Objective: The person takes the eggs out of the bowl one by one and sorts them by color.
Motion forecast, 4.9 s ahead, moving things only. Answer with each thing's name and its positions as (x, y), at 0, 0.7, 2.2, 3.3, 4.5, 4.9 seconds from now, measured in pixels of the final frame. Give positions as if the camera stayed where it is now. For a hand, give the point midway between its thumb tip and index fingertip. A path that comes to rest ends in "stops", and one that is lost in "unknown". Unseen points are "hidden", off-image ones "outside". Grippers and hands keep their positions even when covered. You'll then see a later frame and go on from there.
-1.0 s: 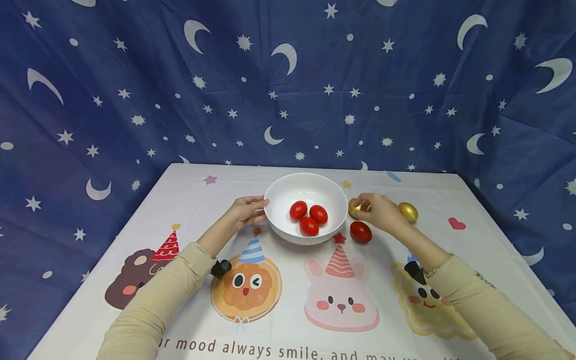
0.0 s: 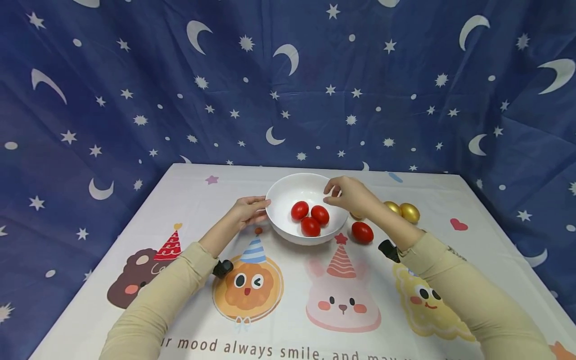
red egg: (300, 210) (300, 210) (300, 210) (303, 207) (317, 208) (325, 208)
right hand: (324, 199) (305, 195) (293, 203) (295, 205) (308, 206) (317, 205)

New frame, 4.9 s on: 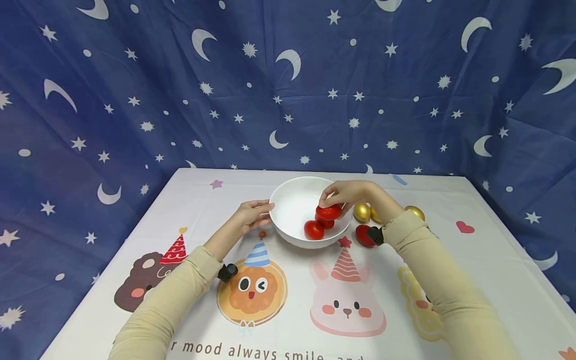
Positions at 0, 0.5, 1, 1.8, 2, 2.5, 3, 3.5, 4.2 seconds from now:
red egg: (328, 211) (339, 212) (354, 212) (382, 225) (386, 228) (390, 232) (390, 233) (387, 235) (386, 235)
right hand: (320, 208) (332, 208) (347, 208) (375, 217) (379, 219) (383, 225) stops

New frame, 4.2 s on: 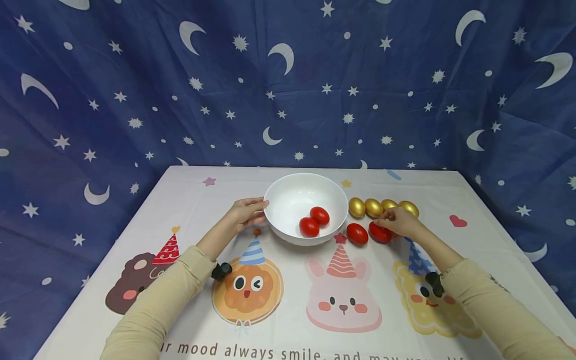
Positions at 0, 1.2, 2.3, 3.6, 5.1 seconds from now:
right hand: (376, 224) (370, 208) (341, 194) (310, 191) (311, 209)

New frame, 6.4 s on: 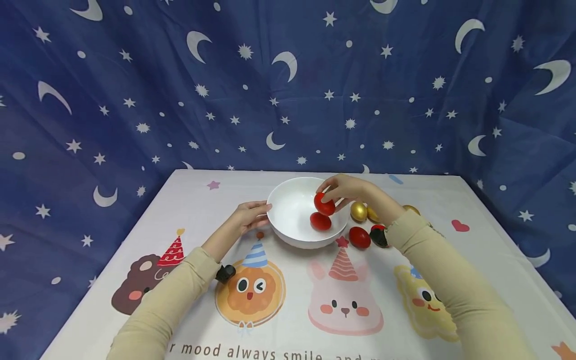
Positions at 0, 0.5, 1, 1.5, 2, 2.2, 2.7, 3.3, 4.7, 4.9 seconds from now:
red egg: (325, 203) (335, 204) (360, 211) (388, 223) (404, 227) (405, 228) (404, 233) stops
right hand: (319, 197) (331, 198) (355, 205) (381, 215) (397, 219) (400, 221) (398, 228) (395, 231) (398, 227) (399, 225)

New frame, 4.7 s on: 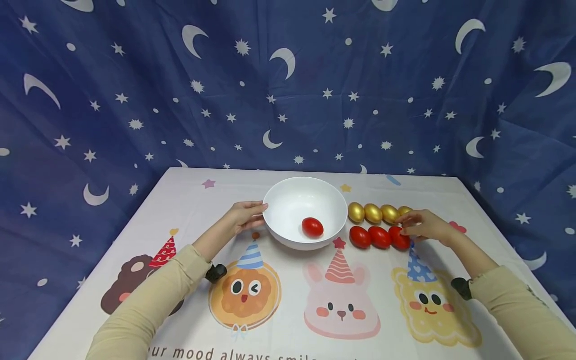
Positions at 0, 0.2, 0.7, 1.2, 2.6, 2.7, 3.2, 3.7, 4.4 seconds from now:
right hand: (396, 228) (397, 227) (392, 219) (379, 210) (324, 202) (322, 201) (314, 205) (308, 215) (307, 218)

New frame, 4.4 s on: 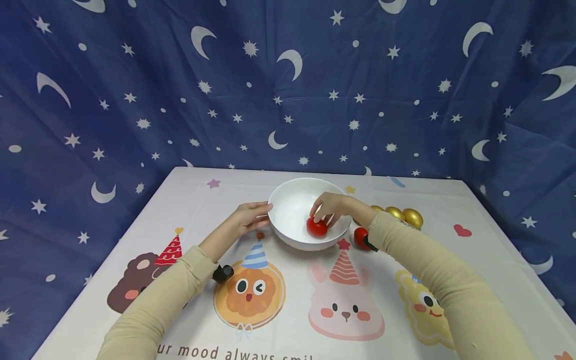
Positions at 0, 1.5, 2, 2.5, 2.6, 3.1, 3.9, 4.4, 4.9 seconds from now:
red egg: (317, 227) (313, 222) (317, 217) (322, 216) (324, 217) (334, 219) (369, 231) (392, 235) (412, 238)
right hand: (311, 219) (306, 218) (311, 211) (316, 209) (318, 209) (329, 212) (366, 223) (389, 226) (406, 230)

